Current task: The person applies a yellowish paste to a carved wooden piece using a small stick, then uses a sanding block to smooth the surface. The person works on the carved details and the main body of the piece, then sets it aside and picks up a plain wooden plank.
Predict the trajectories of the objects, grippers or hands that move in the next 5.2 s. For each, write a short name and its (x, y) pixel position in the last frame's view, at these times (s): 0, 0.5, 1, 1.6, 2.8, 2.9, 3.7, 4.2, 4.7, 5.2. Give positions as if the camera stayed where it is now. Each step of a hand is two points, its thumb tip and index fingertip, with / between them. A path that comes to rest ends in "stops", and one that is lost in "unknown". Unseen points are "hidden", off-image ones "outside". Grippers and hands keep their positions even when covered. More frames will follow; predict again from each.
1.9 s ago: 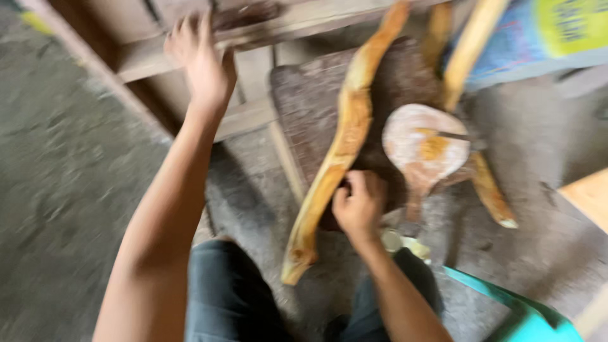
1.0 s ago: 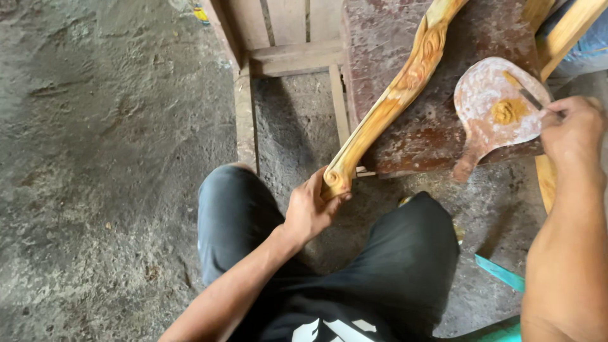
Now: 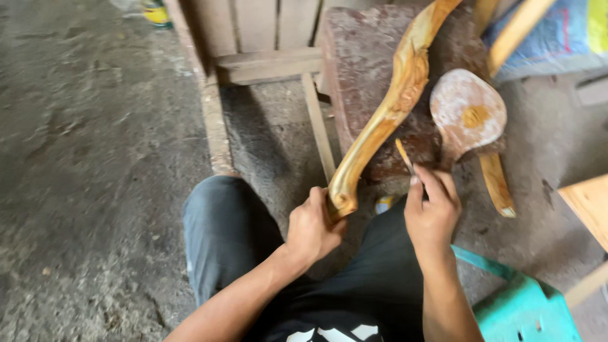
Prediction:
carved wooden furniture leg: (404, 92) (385, 88) (378, 88) (377, 88) (381, 90) stops
small paste applicator stick: (408, 161) (469, 140) (469, 113) (389, 134) (374, 135) (378, 132) (382, 127) (388, 123) (387, 116) (378, 134)
left hand: (345, 218)/(327, 192) (357, 161)/(335, 161) (361, 164)/(340, 168) (367, 165)/(341, 171) (360, 170)/(340, 169) (360, 170)/(340, 169) (365, 169)/(341, 171) stops
right hand: (418, 177)/(418, 165) (471, 151)/(471, 139) (459, 133)/(463, 113) (386, 149)/(389, 136) (369, 144)/(373, 130) (375, 143)/(379, 128) (381, 139)/(384, 126) (390, 142)/(394, 126) (390, 135)/(394, 118) (381, 151)/(384, 136)

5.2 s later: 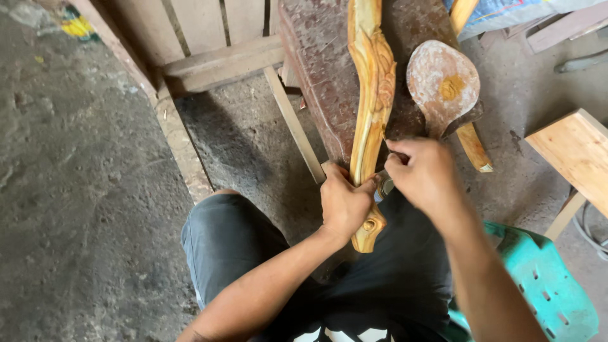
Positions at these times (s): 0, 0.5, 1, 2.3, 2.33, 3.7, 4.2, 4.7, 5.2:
small paste applicator stick: (387, 143) (377, 142) (389, 147) (377, 142) (376, 142) (396, 124) (416, 117) (392, 148) (460, 101)
right hand: (390, 157)/(390, 140) (371, 154)/(376, 139) (387, 161)/(393, 141) (373, 155)/(374, 139) (373, 156)/(374, 139) (412, 132)/(404, 125) (423, 126)/(421, 119) (403, 155)/(399, 141) (465, 122)/(464, 107)

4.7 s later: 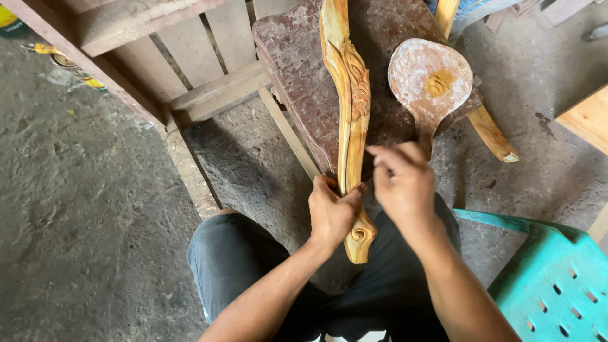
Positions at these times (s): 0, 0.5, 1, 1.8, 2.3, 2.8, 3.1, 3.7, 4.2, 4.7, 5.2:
small paste applicator stick: (371, 152) (443, 98) (438, 101) (366, 147) (364, 144) (358, 149) (359, 147) (369, 144) (367, 138) (373, 138) (367, 147)
right hand: (384, 158)/(377, 145) (453, 119)/(449, 104) (441, 115)/(439, 105) (362, 158)/(365, 144) (362, 153)/(366, 140) (355, 159)/(357, 143) (360, 159)/(360, 145) (375, 160)/(370, 147) (377, 154)/(370, 141) (376, 152)/(375, 140) (370, 160)/(373, 147)

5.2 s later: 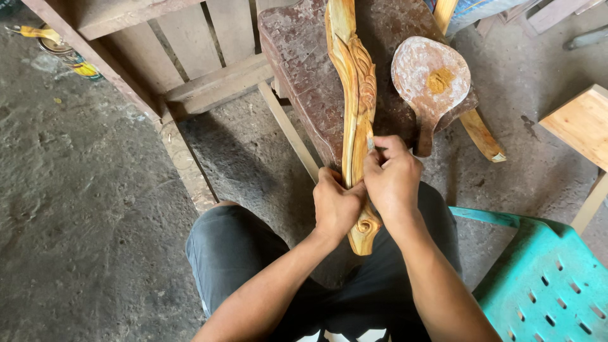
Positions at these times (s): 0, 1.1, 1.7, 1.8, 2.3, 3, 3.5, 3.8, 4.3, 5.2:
carved wooden furniture leg: (360, 90) (348, 95) (358, 103) (358, 102) (361, 101) (359, 102) (357, 102) (352, 102) (348, 102) (359, 103)
small paste applicator stick: (371, 141) (398, 144) (372, 143) (371, 145) (373, 142) (376, 143) (378, 153) (377, 156) (378, 144) (373, 135)
left hand: (364, 180)/(341, 182) (357, 198)/(349, 193) (358, 209)/(354, 200) (358, 209)/(353, 200) (359, 209)/(351, 201) (356, 210)/(350, 203) (355, 207)/(349, 201) (351, 207)/(350, 197) (367, 207)/(361, 197) (389, 203)/(385, 195)
right hand: (373, 153)/(376, 141) (414, 156)/(409, 141) (391, 157)/(379, 140) (391, 159)/(377, 142) (397, 157)/(381, 143) (398, 158)/(382, 146) (389, 160)/(376, 146) (392, 166)/(383, 156) (388, 156)/(386, 146) (376, 155)/(375, 137)

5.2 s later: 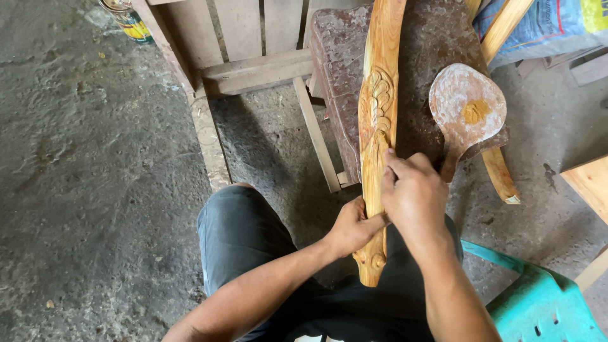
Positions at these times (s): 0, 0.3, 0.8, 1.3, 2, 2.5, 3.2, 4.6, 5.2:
carved wooden furniture leg: (377, 114) (376, 115) (379, 113) (380, 112) (380, 114) (379, 113) (383, 114) (390, 118) (389, 117)
small paste applicator stick: (388, 148) (384, 145) (400, 144) (383, 143) (384, 147) (391, 147) (394, 145) (396, 135) (402, 129)
right hand: (387, 169)/(389, 150) (384, 167)/(384, 148) (416, 159)/(400, 140) (405, 155)/(387, 142) (405, 160)/(390, 146) (404, 161)/(391, 146) (406, 156)/(394, 142) (419, 134)/(402, 130) (417, 137)/(400, 133)

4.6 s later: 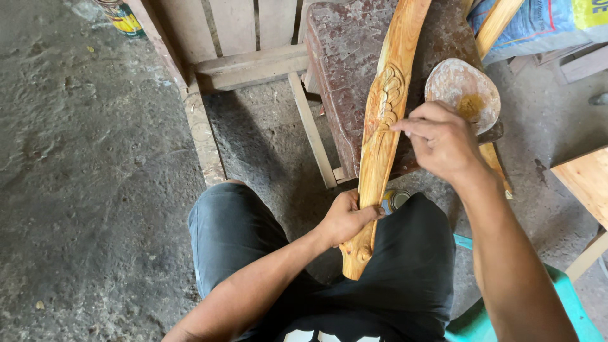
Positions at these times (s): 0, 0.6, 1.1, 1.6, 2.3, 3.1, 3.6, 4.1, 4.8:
carved wooden furniture leg: (385, 109) (384, 108) (385, 108) (386, 107) (388, 107) (383, 109) (385, 109) (383, 109) (375, 95)
small paste applicator stick: (391, 127) (397, 121) (392, 139) (396, 139) (396, 139) (391, 126) (394, 111) (395, 113) (401, 125)
left hand: (381, 213)/(380, 206) (380, 213)/(380, 206) (382, 213)/(379, 208) (382, 212)/(378, 205) (382, 213)/(378, 207) (378, 213)/(377, 207) (379, 212)/(377, 206) (379, 212)/(377, 207) (383, 200)/(369, 179)
right hand: (414, 126)/(397, 122) (412, 129)/(396, 125) (406, 154)/(394, 139) (408, 155)/(395, 139) (410, 153)/(396, 139) (410, 137)/(400, 126) (409, 125)/(398, 111) (414, 120)/(400, 111) (409, 134)/(406, 123)

